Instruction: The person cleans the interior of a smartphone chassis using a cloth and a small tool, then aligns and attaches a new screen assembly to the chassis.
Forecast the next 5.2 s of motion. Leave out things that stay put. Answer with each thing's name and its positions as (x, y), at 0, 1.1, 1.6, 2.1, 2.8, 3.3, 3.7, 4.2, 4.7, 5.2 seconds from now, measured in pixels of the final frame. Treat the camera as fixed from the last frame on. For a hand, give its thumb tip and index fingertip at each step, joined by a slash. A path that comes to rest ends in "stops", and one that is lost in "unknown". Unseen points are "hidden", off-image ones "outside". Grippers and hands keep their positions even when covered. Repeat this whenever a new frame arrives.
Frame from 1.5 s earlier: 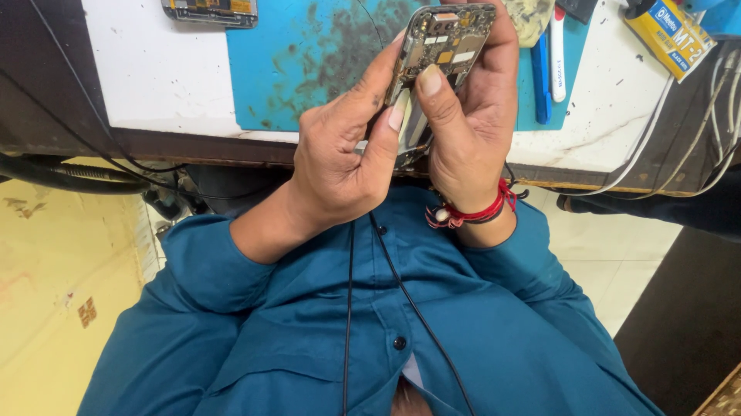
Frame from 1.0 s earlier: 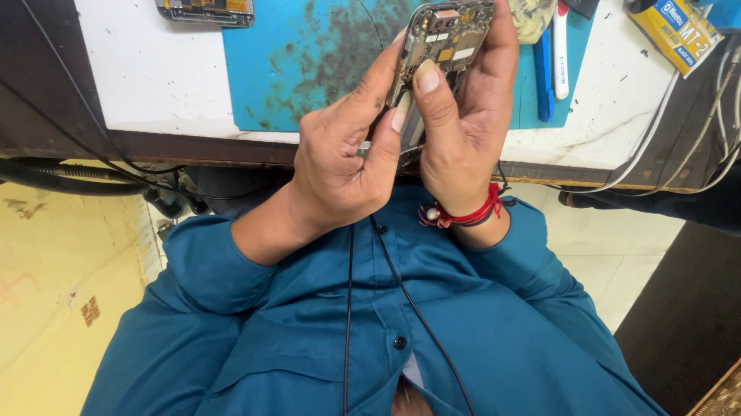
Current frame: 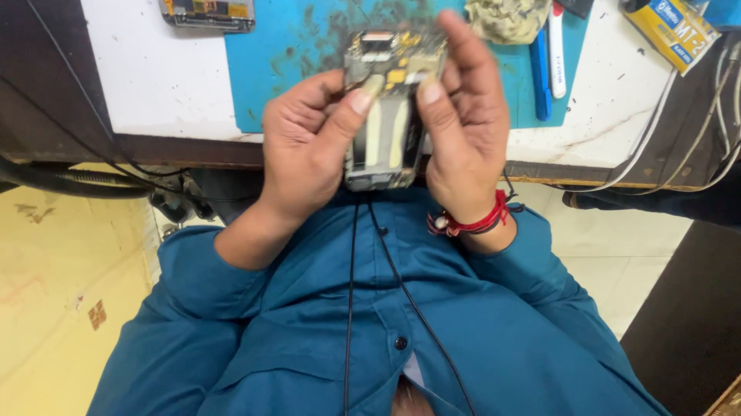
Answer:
white smartphone with open back: (389, 109) (369, 102) (353, 119) (339, 99) (320, 87) (315, 75) (311, 70) (305, 71) (349, 98) (361, 102)
black phone battery: (577, 8) (577, 8) (577, 8) (577, 8) (521, 39) (487, 58) (334, 82) (325, 85) (360, 116) (371, 118)
left hand: (364, 98)/(377, 75) (354, 127)/(353, 119) (331, 118)/(324, 142) (340, 93)/(384, 48) (199, 81)/(347, 39) (188, 68)/(331, 19) (207, 77)/(323, 31) (206, 84)/(321, 26) (381, 118)/(373, 32) (388, 126)/(384, 57)
right hand: (429, 91)/(452, 19) (404, 147)/(392, 135) (391, 165)/(380, 149) (458, 102)/(457, 96) outside (591, 35)/(498, 10) (341, 139)/(329, 88) (322, 191)/(323, 92) (391, 105)/(433, 34) (365, 109)/(407, 29)

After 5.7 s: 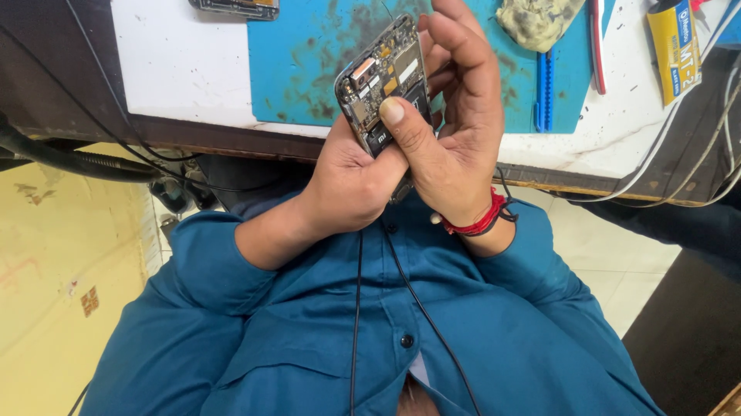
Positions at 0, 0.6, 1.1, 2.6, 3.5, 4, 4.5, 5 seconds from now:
white smartphone with open back: (389, 104) (387, 105) (391, 105) (359, 94) (406, 197) (383, 153) (392, 155) (392, 158)
black phone battery: (396, 121) (391, 123) (395, 125) (379, 105) (433, 183) hidden hidden hidden
left hand: (411, 130)/(418, 64) (412, 127)/(421, 92) (412, 128)/(423, 107) (348, 126)/(366, 29) (414, 228)/(419, 200) (400, 170)/(390, 150) (397, 149)/(400, 130) (397, 151)/(400, 132)
right hand: (390, 108)/(435, 36) (394, 110)/(422, 50) (396, 108)/(431, 47) (393, 162)/(404, 106) (400, 172)/(422, 140) (421, 176)/(421, 139) (441, 165)/(435, 155) (437, 168)/(432, 160)

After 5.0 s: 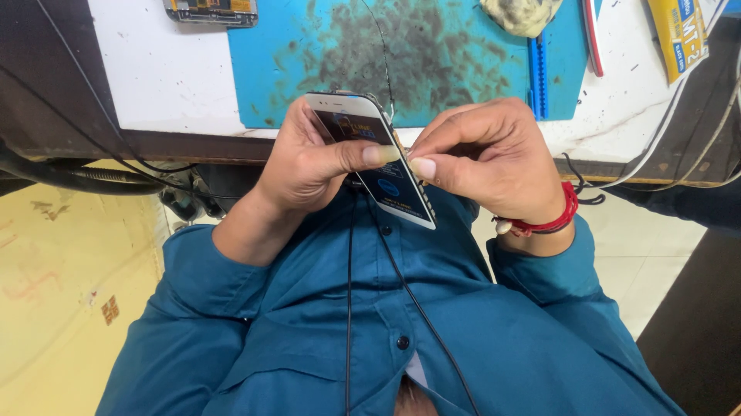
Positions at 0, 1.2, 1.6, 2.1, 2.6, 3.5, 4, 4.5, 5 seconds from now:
white smartphone with open back: (374, 159) (363, 144) (364, 146) (363, 145) (362, 144) (361, 143) stops
left hand: (378, 153)/(380, 134) (372, 129)/(376, 112) stops
right hand: (420, 167)/(415, 159) (410, 140)/(408, 143) (412, 138)/(408, 144) (411, 140)/(408, 144) (411, 139)/(407, 141) (412, 138)/(408, 141) stops

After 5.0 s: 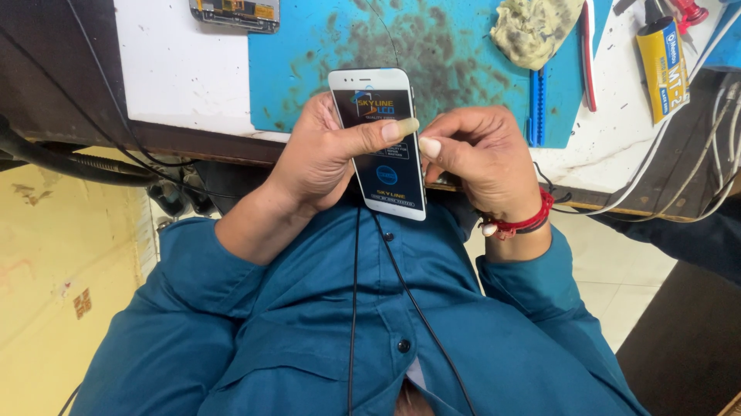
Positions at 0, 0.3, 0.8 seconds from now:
white smartphone with open back: (379, 143) (382, 120) (373, 92)
left hand: (396, 130)/(399, 116) (397, 106)/(401, 91) (399, 154)/(412, 142)
right hand: (429, 142)/(421, 144) (431, 139)/(424, 123) (500, 130)/(503, 107)

